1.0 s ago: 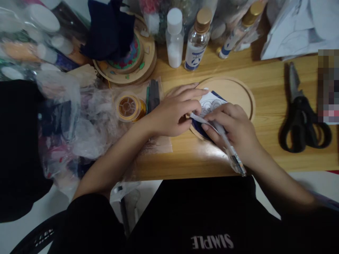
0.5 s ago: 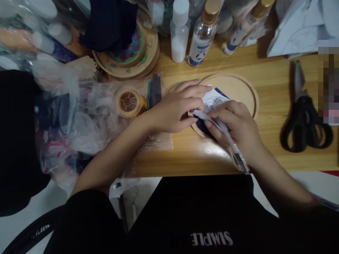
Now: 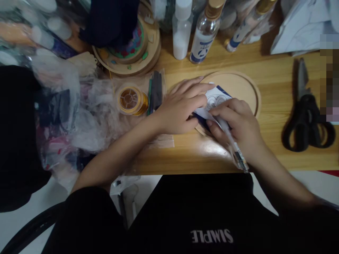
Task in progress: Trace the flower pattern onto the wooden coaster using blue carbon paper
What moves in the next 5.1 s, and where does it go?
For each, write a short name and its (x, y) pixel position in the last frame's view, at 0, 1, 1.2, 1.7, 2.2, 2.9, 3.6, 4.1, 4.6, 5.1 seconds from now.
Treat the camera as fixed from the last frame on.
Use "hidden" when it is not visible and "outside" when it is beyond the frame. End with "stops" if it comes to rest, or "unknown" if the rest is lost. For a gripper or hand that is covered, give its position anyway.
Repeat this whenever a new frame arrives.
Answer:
clear-barreled pen: (234, 146) (232, 146) (235, 145) (241, 144) (238, 145) (235, 144) (232, 144) (232, 144) (230, 145) (227, 144)

